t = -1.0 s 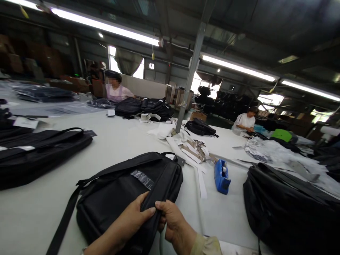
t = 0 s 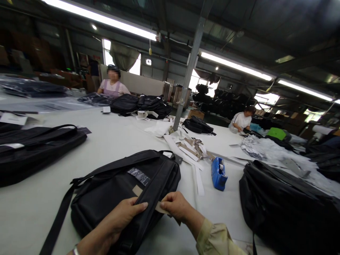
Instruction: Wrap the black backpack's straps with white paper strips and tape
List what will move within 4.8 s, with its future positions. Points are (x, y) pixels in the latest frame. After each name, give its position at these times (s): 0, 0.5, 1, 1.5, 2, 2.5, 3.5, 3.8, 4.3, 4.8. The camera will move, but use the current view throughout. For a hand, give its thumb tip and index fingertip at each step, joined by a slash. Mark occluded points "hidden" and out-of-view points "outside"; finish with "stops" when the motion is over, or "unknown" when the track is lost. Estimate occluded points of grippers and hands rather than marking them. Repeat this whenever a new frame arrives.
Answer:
white paper strip: (154, 203) (144, 197) (145, 198) (147, 199) (148, 203) (143, 198) (146, 199) (147, 198) (148, 196) (144, 198)
left hand: (150, 203)/(150, 205) (149, 203)/(148, 210) (152, 203)/(144, 214) (148, 203)/(144, 214) (148, 201)/(145, 211) (144, 201)/(145, 205) (146, 198)/(145, 207) (146, 196)/(146, 205) (148, 199)/(149, 202) (145, 202)/(148, 202)
right hand: (163, 206)/(162, 207) (143, 188)/(145, 190) (145, 198)/(145, 193) (144, 196)/(136, 186) (145, 197)/(146, 198) (147, 209)/(141, 200) (152, 196)/(153, 195) (155, 204)/(154, 199) (143, 191)/(144, 187) (140, 192)/(136, 192)

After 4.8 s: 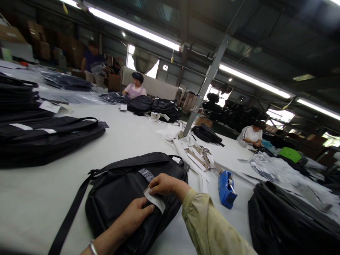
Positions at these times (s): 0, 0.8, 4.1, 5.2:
black backpack: (135, 196) (136, 196) (148, 191) (139, 201)
white paper strip: (155, 200) (156, 204) (159, 208) (162, 210)
left hand: (157, 206)/(158, 206) (155, 199)/(151, 209) (165, 204)/(161, 210) (165, 207)/(165, 213)
right hand: (151, 194)/(147, 193) (148, 193)/(147, 193) (227, 199)/(228, 203) (169, 212)/(168, 218)

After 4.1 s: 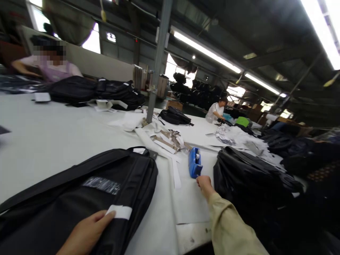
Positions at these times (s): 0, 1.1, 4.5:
black backpack: (88, 205) (72, 224) hidden
white paper strip: (120, 212) (117, 216) (162, 165)
right hand: (194, 174)/(194, 177) (125, 215)/(124, 223) unknown

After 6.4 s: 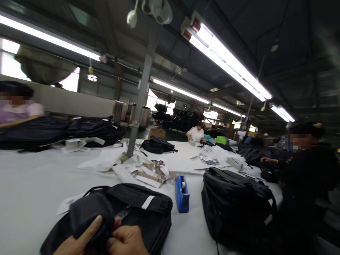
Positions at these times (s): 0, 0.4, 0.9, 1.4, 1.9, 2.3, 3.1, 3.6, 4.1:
black backpack: (117, 220) (119, 229) (123, 243) (122, 246) (116, 253) (121, 225) (119, 251) (119, 246) (115, 248)

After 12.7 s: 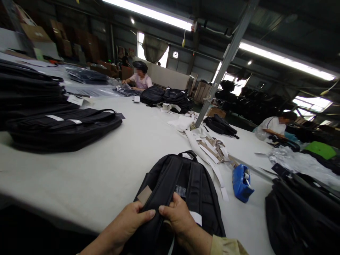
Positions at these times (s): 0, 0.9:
white paper strip: (144, 196) (164, 211)
left hand: (158, 210)/(157, 211) (152, 210)/(150, 212)
right hand: (160, 210)/(163, 193) (167, 210)/(168, 203)

